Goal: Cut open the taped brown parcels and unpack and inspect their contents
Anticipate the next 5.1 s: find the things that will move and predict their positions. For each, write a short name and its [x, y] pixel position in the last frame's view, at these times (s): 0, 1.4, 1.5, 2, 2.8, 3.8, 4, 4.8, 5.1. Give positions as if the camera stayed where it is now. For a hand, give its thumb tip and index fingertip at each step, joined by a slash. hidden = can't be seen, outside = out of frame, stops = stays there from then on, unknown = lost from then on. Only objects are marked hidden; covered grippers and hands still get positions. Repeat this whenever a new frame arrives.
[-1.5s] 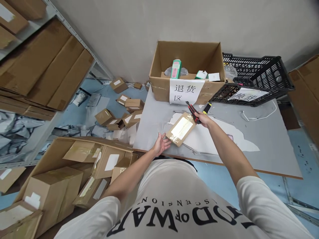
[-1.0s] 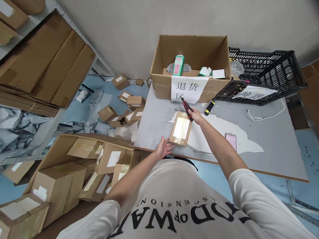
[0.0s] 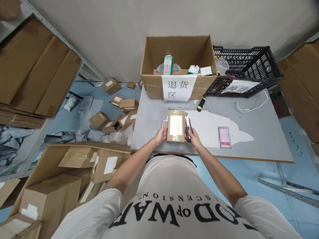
red and black utility knife: [188, 129] [202, 123] [201, 128] [197, 129] [197, 128] [198, 135] [198, 137] [201, 131] [200, 131]
left hand: [161, 124]/[170, 125] [172, 131]/[166, 114] [172, 133]/[168, 112] [173, 133]/[168, 114] [172, 132]/[167, 114] [175, 131]/[167, 113] [175, 131]/[167, 114] [173, 132]/[166, 117] unknown
right hand: [188, 129]/[187, 128] [201, 128]/[201, 127] [201, 134]/[200, 133] [198, 133]/[197, 132] [198, 132]/[197, 132] [198, 138]/[199, 141] [198, 141]/[199, 144] [201, 139]/[204, 134] [200, 140]/[203, 135]

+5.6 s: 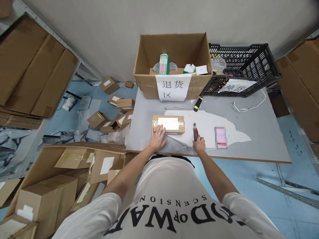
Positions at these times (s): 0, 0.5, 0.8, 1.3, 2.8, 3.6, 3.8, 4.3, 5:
left hand: [167, 139]/[166, 128] [166, 141]/[166, 130] [166, 141]/[166, 130] [166, 141]/[166, 130] [168, 144]/[167, 130] [158, 136]/[156, 120] [153, 134]/[155, 117] [154, 133]/[156, 117] [151, 132]/[156, 118]
right hand: [194, 141]/[198, 136] [195, 139]/[199, 134] [210, 141]/[215, 137] [214, 142]/[221, 139] [175, 122]/[172, 117] [178, 112]/[183, 106] [176, 123]/[178, 112] [175, 131]/[173, 125] [179, 145]/[172, 138]

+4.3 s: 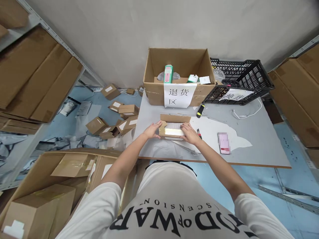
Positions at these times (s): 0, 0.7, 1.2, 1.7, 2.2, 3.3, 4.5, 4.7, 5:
white foam wrapping sheet: [173, 125] [173, 125] [173, 125] [173, 125] [173, 125] [170, 130] stops
left hand: [160, 138]/[163, 123] [158, 137]/[163, 123] [169, 135]/[159, 121] [158, 131]/[160, 122] [165, 139]/[159, 126] [166, 143]/[159, 127] unknown
right hand: [181, 137]/[179, 131] [185, 150]/[179, 143] [183, 137]/[188, 129] [194, 136]/[192, 127] [188, 142]/[194, 129] [178, 137]/[176, 132] [174, 138]/[177, 129] [173, 136]/[178, 129] [176, 135]/[181, 130]

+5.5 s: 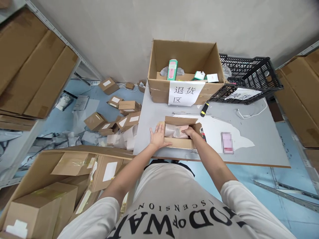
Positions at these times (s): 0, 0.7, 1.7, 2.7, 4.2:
white foam wrapping sheet: [176, 131] [182, 130] [172, 134] [151, 150] [147, 153]
pink illustrated product box: hidden [186, 132] [186, 134] [190, 130] [193, 128]
left hand: [172, 143]/[164, 126] [177, 136]/[172, 125] [161, 134]/[164, 131] [157, 132]/[154, 124] [186, 140]/[182, 128]
right hand: [181, 132]/[183, 129] [187, 134]/[187, 128] [193, 139]/[188, 139] [195, 139]/[193, 134] [199, 137]/[195, 131]

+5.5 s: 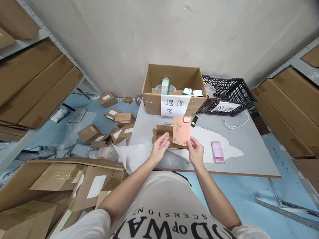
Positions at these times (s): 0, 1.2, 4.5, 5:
small taped brown parcel: [166, 134] [166, 134] [126, 120] [113, 138]
white foam wrapping sheet: [134, 156] [134, 156] [103, 129] [117, 153]
left hand: [171, 143]/[169, 133] [171, 136]/[173, 132] [85, 131]/[98, 127] [60, 200]/[65, 192]
right hand: [187, 141]/[187, 135] [185, 140]/[182, 135] [135, 126]/[132, 126] [115, 148]/[115, 141]

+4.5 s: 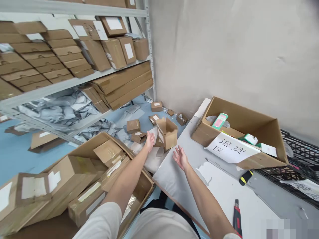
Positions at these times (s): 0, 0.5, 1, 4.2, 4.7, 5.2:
small taped brown parcel: [167, 133] [151, 140] stops
white foam wrapping sheet: [153, 135] [152, 161] [152, 161] [152, 161] hidden hidden
brown parcel with large white label: [22, 194] [22, 194] [22, 194] [114, 214] [190, 199] [208, 192]
left hand: [147, 133]/[152, 133] [112, 182]/[114, 175] unknown
right hand: [182, 148]/[178, 145] [161, 162]/[161, 153] [132, 186]/[133, 174] outside/[119, 206] [217, 228]/[212, 203] [245, 209]/[232, 190]

